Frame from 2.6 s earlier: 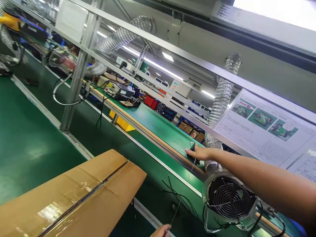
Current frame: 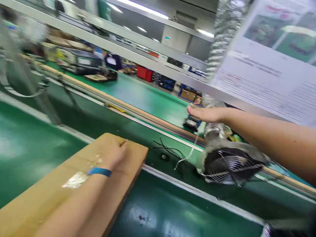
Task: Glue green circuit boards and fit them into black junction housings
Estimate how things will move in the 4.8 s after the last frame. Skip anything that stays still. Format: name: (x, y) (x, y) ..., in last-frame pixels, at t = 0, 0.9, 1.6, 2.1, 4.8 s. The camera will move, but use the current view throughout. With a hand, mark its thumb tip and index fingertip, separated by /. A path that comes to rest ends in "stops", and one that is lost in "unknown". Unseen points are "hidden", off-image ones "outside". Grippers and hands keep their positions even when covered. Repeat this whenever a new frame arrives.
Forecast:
cardboard box: (84, 188) hidden (166, 179) (161, 215) hidden

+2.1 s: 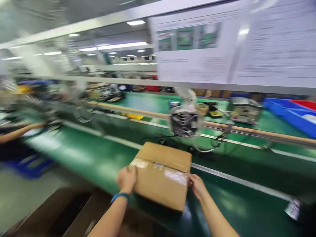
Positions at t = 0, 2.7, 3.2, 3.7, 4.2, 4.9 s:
cardboard box: (162, 174) hidden (149, 174) (149, 174) (154, 176) (153, 174)
red utility knife: hidden hidden (89, 146) (181, 187) (191, 176) (188, 187)
left hand: (134, 165)/(135, 170) (82, 150)/(78, 147) unknown

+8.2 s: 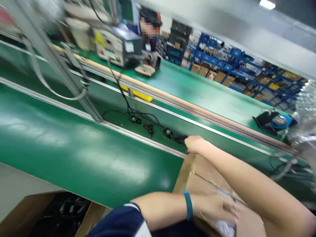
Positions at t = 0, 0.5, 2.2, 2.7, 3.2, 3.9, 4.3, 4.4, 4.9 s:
cardboard box: (217, 197) (176, 170) (176, 170) (176, 170) (219, 222) (231, 221) (218, 215) (220, 214) (223, 235)
left hand: (244, 219)/(247, 216) (150, 180)/(158, 157) (88, 144)/(78, 134) unknown
right hand: (191, 151)/(191, 149) (133, 147)/(140, 156) unknown

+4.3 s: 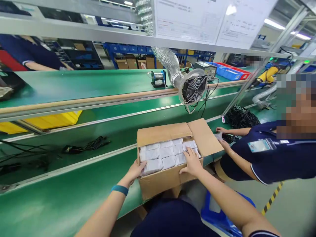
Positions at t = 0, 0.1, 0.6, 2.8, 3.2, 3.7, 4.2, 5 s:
cardboard box: (168, 159) (169, 158) (166, 167) (172, 129) stops
white wrapping bag: hidden hidden hidden (201, 126) (201, 135) (199, 139) (199, 127) (201, 128)
white wrapping bag: hidden hidden hidden (199, 136) (196, 142) (196, 144) (196, 142) (204, 140)
left hand: (145, 161)/(142, 160) (144, 163)/(143, 163) (131, 199)/(134, 197) (159, 157)/(157, 151) (190, 144)/(190, 142) (188, 145)/(188, 146) (189, 136)/(189, 138) (195, 139)/(190, 135)
right hand: (180, 172)/(184, 153) (180, 171)/(182, 153) (175, 145)/(173, 143) (195, 137)/(199, 130) (190, 146)/(194, 141) (198, 143)/(199, 144) (198, 137)/(198, 138) (191, 135)/(191, 136)

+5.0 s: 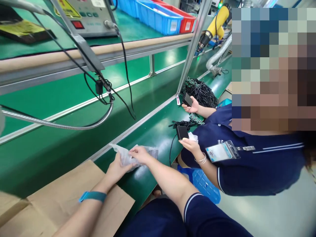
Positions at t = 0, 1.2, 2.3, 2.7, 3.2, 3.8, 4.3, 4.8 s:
black square housing: hidden hidden (143, 155) (127, 175) (116, 179) (117, 178) (121, 174) (137, 156)
black square housing: hidden hidden (150, 151) (129, 164) (136, 158) (151, 159) (151, 156) (151, 155)
left hand: (132, 162)/(126, 154) (117, 154)/(118, 154) (144, 154)/(140, 150) (122, 166)/(125, 158) (102, 173)/(125, 156) (108, 168)/(130, 156) (116, 166)/(133, 157) (147, 152)/(142, 155)
right hand: (128, 154)/(128, 154) (154, 159)/(155, 147) (147, 155)/(151, 146) (135, 165)/(134, 164) (143, 156)/(139, 154) (155, 158)/(153, 156) (156, 155)/(153, 152) (154, 154)/(152, 151)

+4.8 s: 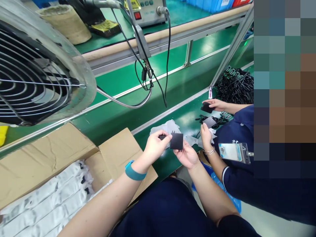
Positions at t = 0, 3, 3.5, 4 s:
white wrapping bag: (164, 129) (164, 129) (155, 126) (148, 131)
white wrapping bag: (192, 140) (177, 134) (178, 144) (173, 132)
black square housing: (163, 139) (189, 128) stops
left hand: (175, 137)/(170, 138) (172, 148)/(172, 143) (164, 148)/(159, 137) (157, 145)/(156, 142)
right hand: (180, 141)/(178, 137) (200, 157)/(197, 159) (176, 142)/(180, 136) (171, 147)/(172, 139)

